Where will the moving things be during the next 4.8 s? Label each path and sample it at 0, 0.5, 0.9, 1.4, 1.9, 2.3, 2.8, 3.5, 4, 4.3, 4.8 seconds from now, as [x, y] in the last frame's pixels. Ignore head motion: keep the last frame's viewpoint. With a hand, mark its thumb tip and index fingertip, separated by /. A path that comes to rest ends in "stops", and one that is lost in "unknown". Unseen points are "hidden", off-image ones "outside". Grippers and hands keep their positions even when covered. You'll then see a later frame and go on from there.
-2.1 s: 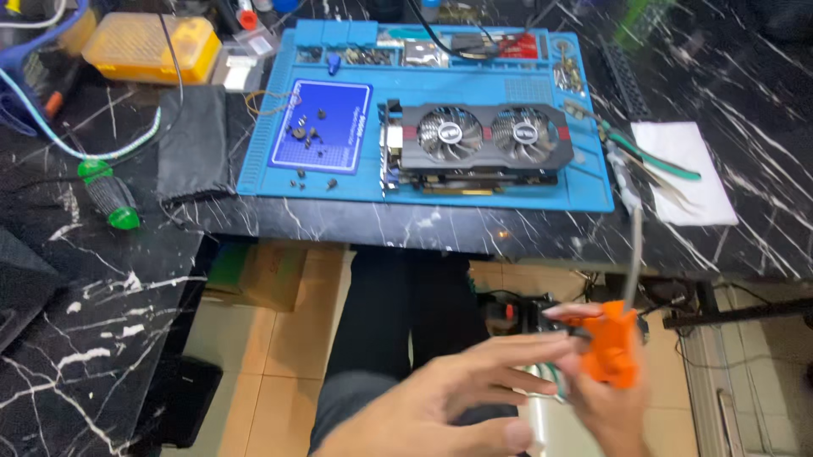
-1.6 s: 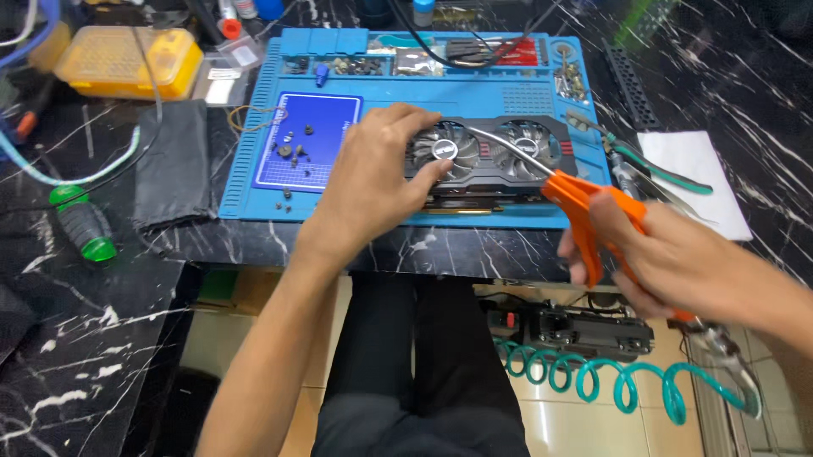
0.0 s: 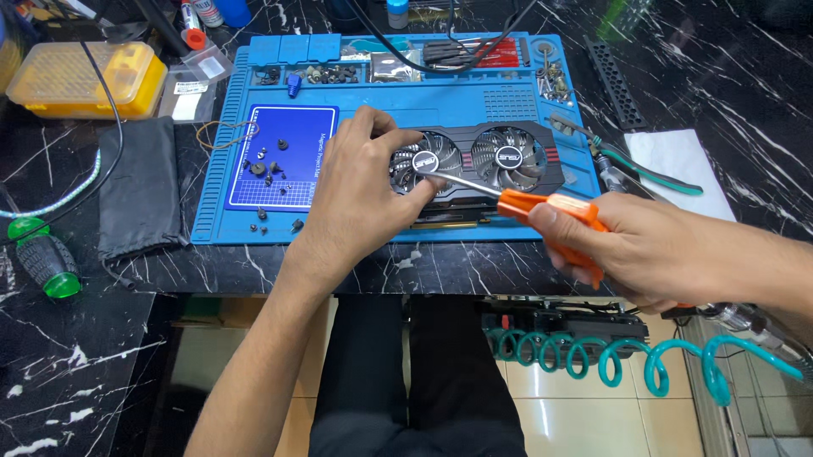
orange air blow gun: [553, 218] [577, 214] [600, 202] [593, 215] [591, 210] [601, 225] [677, 202] [663, 218] [675, 221] [673, 213] [662, 193]
teal coiled air hose: [629, 362] [631, 366] [637, 372] [641, 368] [637, 367] [641, 370] [651, 380] [658, 378] [672, 384] [675, 378] [671, 362]
left hand: [445, 181]/[418, 132] [445, 177]/[420, 136] [433, 161]/[416, 142] [406, 142]/[412, 148] [386, 141]/[408, 145] [377, 142]/[405, 146] [528, 176]/[498, 144] [537, 178]/[504, 119] [519, 158]/[515, 120] [509, 155]/[513, 121] [487, 145]/[513, 121]
right hand: [530, 210]/[578, 272] [556, 203]/[593, 272] [577, 195]/[590, 260] [571, 212]/[595, 276] [567, 206]/[614, 273] [574, 221]/[626, 278] [669, 193]/[651, 258] [648, 212]/[643, 273] [654, 216]/[670, 282] [658, 199]/[671, 270] [646, 175]/[673, 257]

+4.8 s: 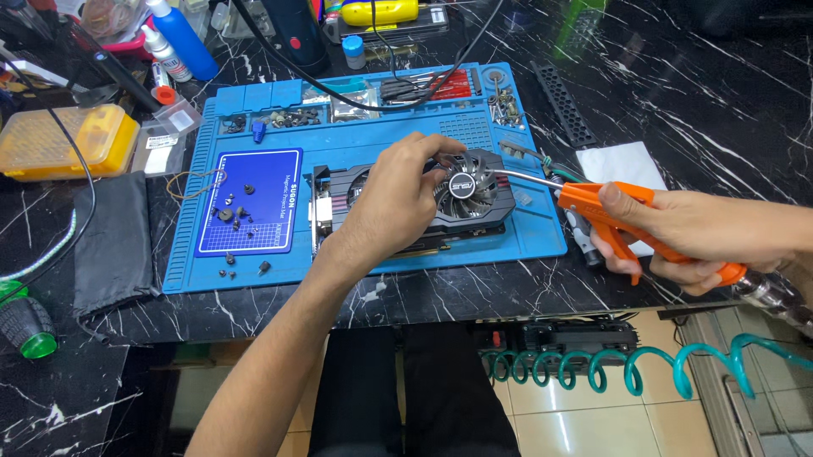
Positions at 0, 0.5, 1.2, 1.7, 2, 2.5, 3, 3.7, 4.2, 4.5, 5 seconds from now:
orange air blow gun: [607, 207] [607, 196] [606, 197] [612, 198] [606, 193] [599, 187] [598, 181] [596, 185] [600, 187] [606, 189] [617, 238]
teal coiled air hose: [633, 371] [628, 355] [614, 352] [622, 354] [621, 355] [623, 355] [618, 356] [615, 355] [616, 355] [616, 355] [623, 377]
right hand: [590, 192]/[627, 266] [595, 181]/[621, 254] [598, 177]/[626, 256] [605, 178]/[629, 248] [596, 174]/[620, 246] [588, 161]/[618, 240] [590, 158]/[615, 235] [583, 165]/[617, 240] [591, 161]/[621, 241] [597, 167]/[633, 250] [603, 232]/[617, 295]

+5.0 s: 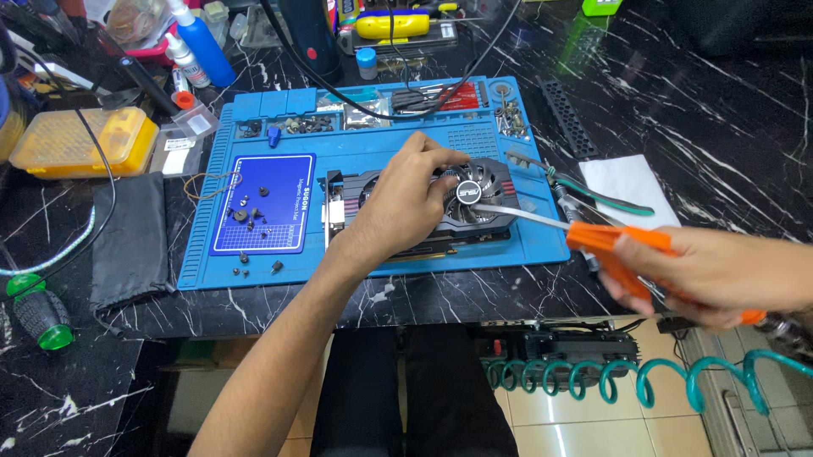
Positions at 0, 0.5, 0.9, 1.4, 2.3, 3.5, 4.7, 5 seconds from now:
orange air blow gun: [617, 246] [600, 267] [606, 268] [624, 262] [569, 434] hidden hidden hidden
teal coiled air hose: [622, 381] [626, 403] [620, 408] [627, 418] outside [438, 330] [425, 329] [425, 329]
left hand: [454, 179]/[466, 157] [441, 180]/[465, 158] [441, 177]/[464, 159] [438, 180]/[463, 158] [515, 411]/[526, 404] [437, 366]/[446, 350] [435, 359]/[441, 344] [434, 364]/[438, 346]
right hand: [605, 240]/[617, 301] [578, 270]/[620, 311] [587, 273]/[616, 315] [601, 260]/[641, 310] [552, 438]/[524, 434] [431, 355]/[439, 336] [464, 353]/[468, 352] [465, 353]/[467, 350]

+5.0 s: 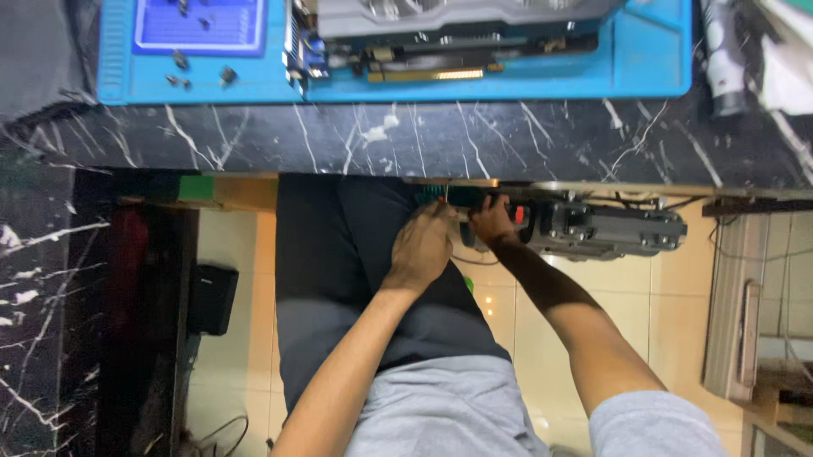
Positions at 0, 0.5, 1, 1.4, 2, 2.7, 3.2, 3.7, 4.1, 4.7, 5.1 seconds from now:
grey and black precision screwdriver: [722, 57] [722, 57] [722, 57] [722, 57] [722, 57] [725, 32] [774, 68] [743, 93] [754, 44] outside outside
white paper tissue: [788, 57] [788, 57] [788, 57] [788, 57] [788, 57] outside hidden hidden hidden hidden hidden
left hand: [446, 234]/[454, 214] [472, 232]/[486, 223] [457, 389]/[522, 322] [568, 309]/[604, 277] [691, 220]/[738, 167] [730, 111]/[739, 117] outside outside/[808, 210] [732, 200]/outside outside outside
right hand: [483, 221]/[486, 219] [473, 232]/[460, 221] [664, 214]/[638, 191] [718, 20]/outside outside outside [797, 41]/[808, 44] outside outside/[668, 32] outside outside

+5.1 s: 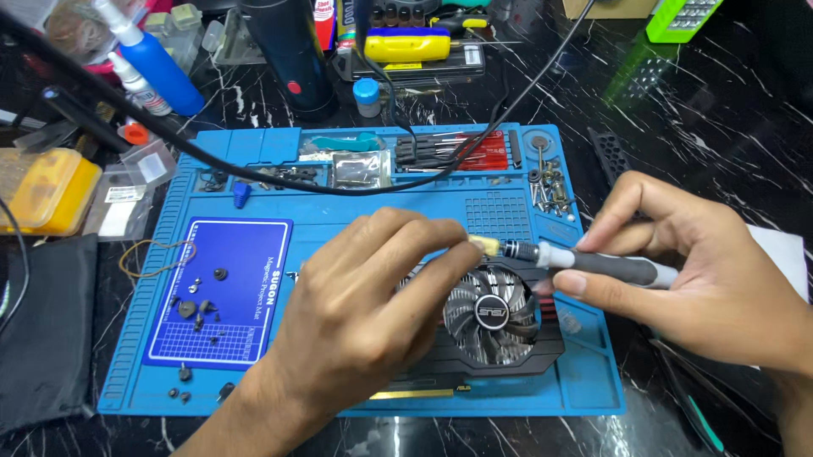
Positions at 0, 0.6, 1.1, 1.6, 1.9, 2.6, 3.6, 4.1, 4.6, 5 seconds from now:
grey and black precision screwdriver: [591, 264] [565, 277] [564, 252] [567, 236] [608, 247] [581, 260] [581, 240] [582, 233] [703, 172] [683, 211]
left hand: [445, 269]/[476, 251] [438, 267]/[453, 243] [423, 242]/[424, 228] [393, 226]/[393, 214] [344, 210]/[361, 210] [372, 223]/[382, 225] [401, 247]/[396, 227] [400, 247]/[398, 228] [488, 340]/[466, 268] [488, 348]/[474, 277]
right hand: [565, 284]/[594, 258] [551, 290]/[571, 281] [572, 269]/[571, 245] [580, 243]/[576, 224] [626, 269]/[637, 239] [597, 288]/[615, 257] [601, 263]/[620, 235] [604, 253]/[618, 227] [722, 175]/[752, 147] [683, 163]/[714, 145]

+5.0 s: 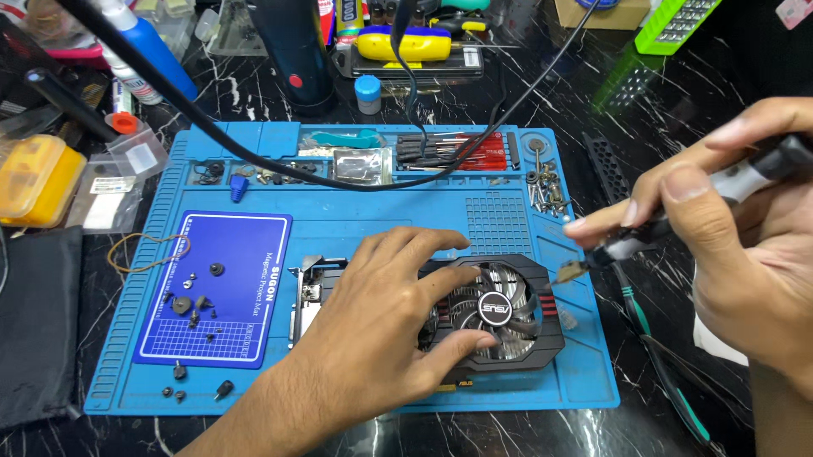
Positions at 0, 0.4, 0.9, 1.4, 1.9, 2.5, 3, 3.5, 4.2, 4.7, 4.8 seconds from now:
grey and black precision screwdriver: [686, 209] [653, 221] [636, 237] [614, 256] [573, 270] [542, 229] [542, 229] [547, 252] [543, 222] [535, 251] [523, 237]
right hand: [684, 164]/[714, 148] [658, 206]/[604, 226] [612, 237]/[576, 252] [568, 269]/[625, 230] [515, 291]/[558, 248] [510, 266]/[520, 245] [500, 252]/[537, 221] [496, 273]/[542, 238] [495, 247]/[537, 211] [485, 268]/[535, 224] [502, 267]/[516, 228]

